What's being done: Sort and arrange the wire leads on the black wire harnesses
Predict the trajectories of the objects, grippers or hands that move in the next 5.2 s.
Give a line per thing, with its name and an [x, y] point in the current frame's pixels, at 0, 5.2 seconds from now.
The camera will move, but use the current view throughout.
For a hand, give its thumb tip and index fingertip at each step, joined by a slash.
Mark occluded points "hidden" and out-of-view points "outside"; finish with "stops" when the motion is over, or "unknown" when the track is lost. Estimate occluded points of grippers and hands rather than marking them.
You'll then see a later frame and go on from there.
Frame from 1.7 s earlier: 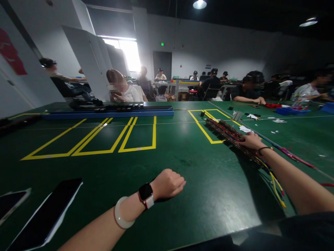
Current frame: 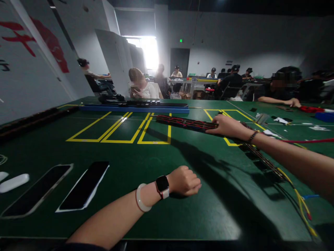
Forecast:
black wire harness with red and blue leads: [201, 126] [133, 147]
white earbud case: [14, 183] outside
left hand: [199, 187]/[192, 186] [19, 185]/outside
right hand: [206, 132]/[213, 126] [6, 188]/[4, 180]

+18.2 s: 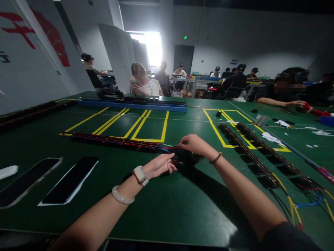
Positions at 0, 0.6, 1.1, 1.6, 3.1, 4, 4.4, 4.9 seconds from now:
left hand: [174, 154]/[177, 159] [177, 153]/[178, 154] [181, 156]/[182, 162] [182, 157]/[182, 163] [183, 157]/[182, 163] [177, 161]/[171, 163] [173, 163]/[166, 164] [178, 159]/[170, 167]
right hand: [180, 143]/[180, 145] [180, 145]/[179, 145] [182, 140]/[184, 139] [181, 138]/[181, 136] [169, 132]/[169, 137] [181, 146]/[179, 145] [182, 146]/[179, 145] [178, 147]/[167, 140]

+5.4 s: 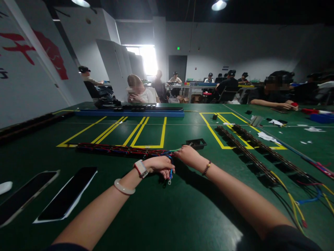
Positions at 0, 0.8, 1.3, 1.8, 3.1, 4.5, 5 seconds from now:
left hand: [178, 168]/[174, 173] [180, 166]/[177, 171] [179, 163]/[183, 167] [180, 161]/[185, 162] [182, 163]/[183, 166] [182, 163]/[181, 171] [182, 163]/[182, 166]
right hand: [179, 155]/[176, 155] [179, 154]/[177, 149] [179, 155]/[183, 152] [180, 162]/[182, 160] [181, 160]/[185, 155] [184, 159]/[177, 158] [181, 149]/[180, 152]

